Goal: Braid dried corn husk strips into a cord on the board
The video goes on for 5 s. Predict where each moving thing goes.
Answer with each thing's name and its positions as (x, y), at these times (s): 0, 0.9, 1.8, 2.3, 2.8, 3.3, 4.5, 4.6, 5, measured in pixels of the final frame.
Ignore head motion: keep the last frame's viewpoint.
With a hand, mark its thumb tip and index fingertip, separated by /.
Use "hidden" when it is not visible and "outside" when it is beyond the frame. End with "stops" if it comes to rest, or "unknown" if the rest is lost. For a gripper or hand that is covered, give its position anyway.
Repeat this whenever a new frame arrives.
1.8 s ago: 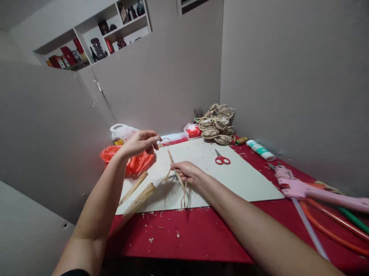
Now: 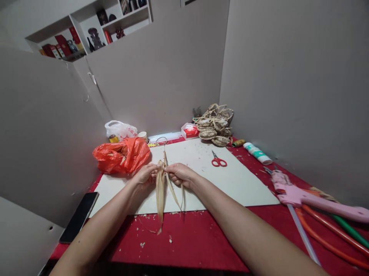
loose corn husk strip: (124, 190) (124, 190) (112, 188) (120, 182) stops
left hand: (161, 166)/(161, 169) (165, 175)/(161, 176) (143, 172)/(138, 169) (165, 174)/(160, 172) (161, 165)/(159, 169) (164, 167)/(161, 169) (163, 174)/(165, 175) (163, 174)/(166, 176) (163, 173)/(166, 171)

